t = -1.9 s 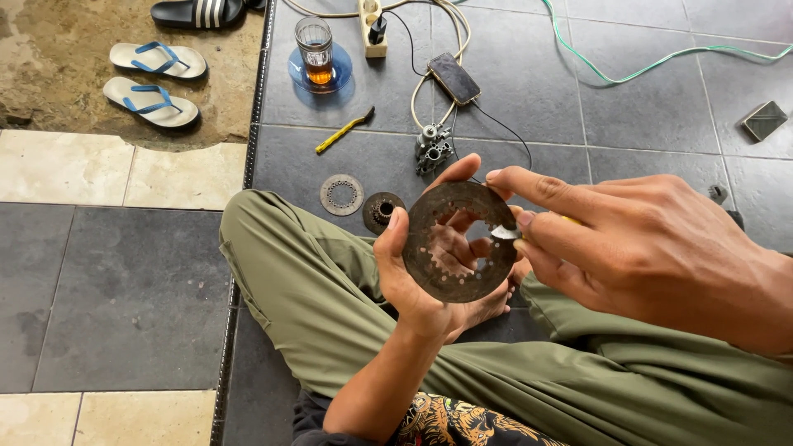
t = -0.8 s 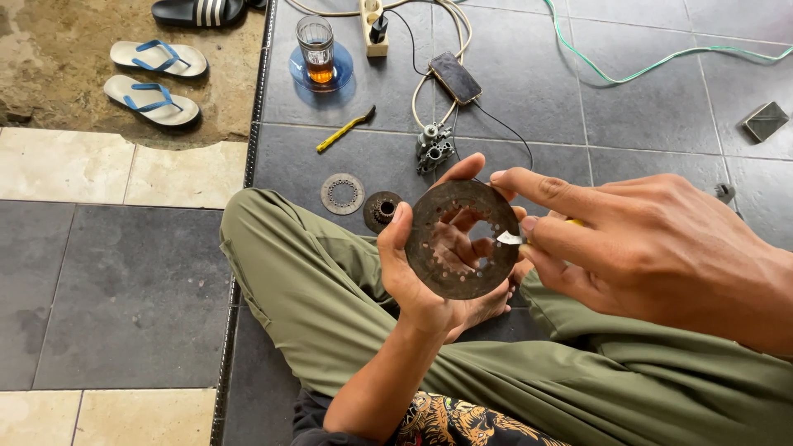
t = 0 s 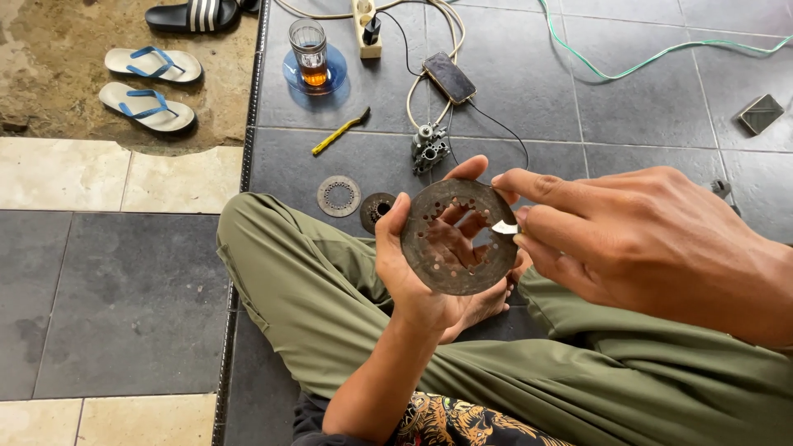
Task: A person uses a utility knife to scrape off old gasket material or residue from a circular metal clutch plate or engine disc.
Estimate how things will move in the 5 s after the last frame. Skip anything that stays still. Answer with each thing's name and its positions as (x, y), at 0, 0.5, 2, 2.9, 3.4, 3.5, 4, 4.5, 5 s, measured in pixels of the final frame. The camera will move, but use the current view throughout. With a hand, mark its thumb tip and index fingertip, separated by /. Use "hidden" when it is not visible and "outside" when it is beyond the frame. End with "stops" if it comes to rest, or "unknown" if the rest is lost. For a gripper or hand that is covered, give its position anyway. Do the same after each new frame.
dark round clutch plate: (458, 237) (462, 238) (464, 242) (461, 241) (468, 253) (471, 253) (456, 243) (454, 238) (462, 231)
yellow utility knife: (515, 229) (521, 233) (519, 226) (520, 236) (605, 246) (604, 269) (540, 278) (546, 285) (536, 291)
left hand: (406, 196)/(478, 160) (408, 197)/(480, 163) (412, 198)/(485, 169) (411, 198)/(485, 166) (408, 197)/(501, 169) (411, 200)/(503, 169) (402, 197)/(481, 169) (395, 195)/(480, 167) (390, 191)/(458, 145)
right hand: (544, 242)/(564, 238) (552, 237)/(571, 236) (546, 236)/(557, 222) (551, 241)/(564, 233) (604, 264)/(578, 205) (609, 292)/(555, 212) (562, 290)/(497, 219) (540, 287)/(515, 251) (533, 295)/(511, 249)

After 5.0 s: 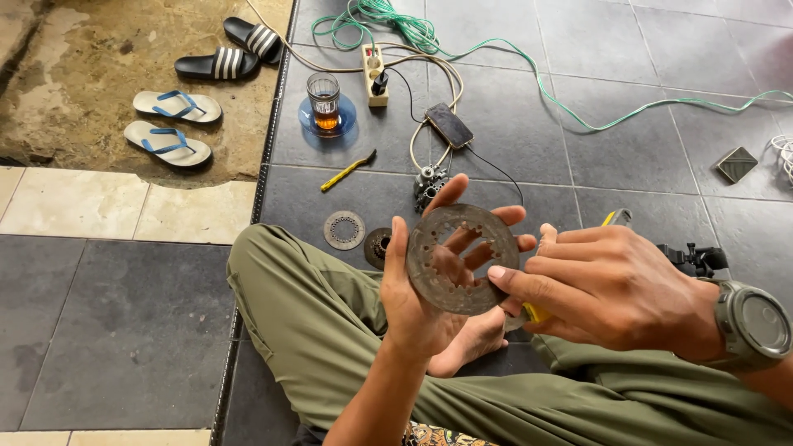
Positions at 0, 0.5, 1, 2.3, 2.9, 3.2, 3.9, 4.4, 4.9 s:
yellow utility knife: (532, 315) (529, 325) (539, 300) (531, 265) (524, 261) stops
left hand: (396, 221)/(457, 181) (403, 234)/(456, 187) (401, 236)/(455, 189) (397, 233)/(452, 191) (402, 235)/(465, 195) stops
right hand: (530, 320)/(507, 275) (528, 310)/(507, 282) (526, 297)/(512, 250) (547, 278)/(548, 265) (550, 275)/(545, 265) (552, 273)/(548, 265) (555, 273)/(552, 267) (549, 275)/(548, 271) (549, 271)/(545, 265)

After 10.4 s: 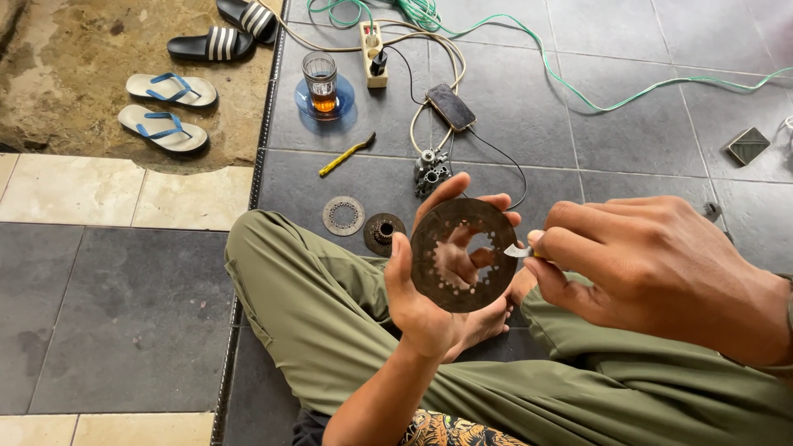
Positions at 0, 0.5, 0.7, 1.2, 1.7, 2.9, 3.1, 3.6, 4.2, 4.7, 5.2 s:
dark round clutch plate: (463, 255) (469, 255) (477, 257) (478, 256) (468, 250) (477, 259) (480, 261) (491, 267) (495, 268) (517, 283) (506, 275)
yellow utility knife: (529, 251) (533, 246) (535, 249) (534, 247) (525, 243) (532, 239) stops
left hand: (396, 232)/(461, 181) (405, 233)/(475, 182) (410, 231)/(480, 185) (412, 224)/(484, 182) (409, 226)/(473, 180) (410, 230)/(482, 187) (412, 230)/(486, 189) (431, 231)/(499, 201) (434, 225)/(511, 205) (467, 232)/(531, 229) (460, 239)/(527, 212)
right hand: (548, 262)/(557, 256) (545, 255)/(563, 247) (546, 255)/(567, 250) (545, 257)/(562, 245) (534, 259)/(546, 241) (539, 244)/(555, 234) (536, 241)/(553, 236) (540, 241)/(551, 227) (541, 240)/(555, 228) stops

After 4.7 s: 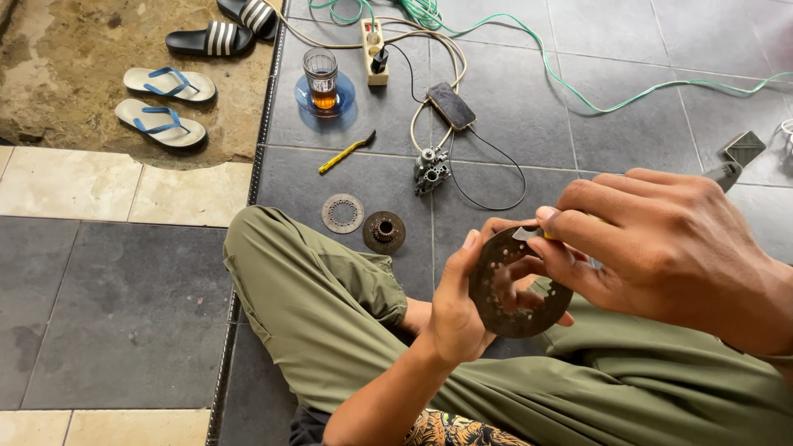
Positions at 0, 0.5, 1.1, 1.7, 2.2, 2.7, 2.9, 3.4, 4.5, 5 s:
dark round clutch plate: (520, 281) (509, 274) (518, 275) (512, 273) (512, 278) (503, 273) (518, 282) (502, 271) (498, 265) (511, 270)
left hand: (472, 229)/(536, 227) (464, 237)/(531, 210) (474, 232)/(537, 224) (455, 225)/(532, 225) (458, 226)/(534, 227) (450, 222)/(532, 218) (470, 230)/(541, 234) (452, 220)/(528, 221) (453, 221)/(531, 207) (471, 223)/(537, 219)

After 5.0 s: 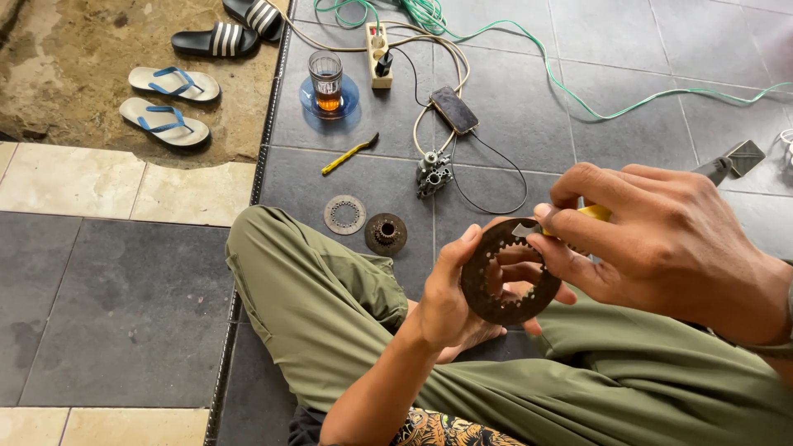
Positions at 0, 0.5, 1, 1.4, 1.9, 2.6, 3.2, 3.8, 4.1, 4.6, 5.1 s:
dark round clutch plate: (511, 271) (504, 267) (513, 275) (516, 277) (509, 272) (517, 279) (516, 280) (505, 274) (512, 275) (505, 274) (521, 284)
left hand: (472, 224)/(537, 221) (451, 214)/(552, 250) (471, 229)/(555, 247) (477, 227)/(556, 251) (466, 224)/(548, 240) (476, 226)/(556, 246) (478, 228)/(559, 254) (462, 221)/(550, 253) (473, 226)/(556, 248) (461, 223)/(549, 250) (481, 235)/(561, 254)

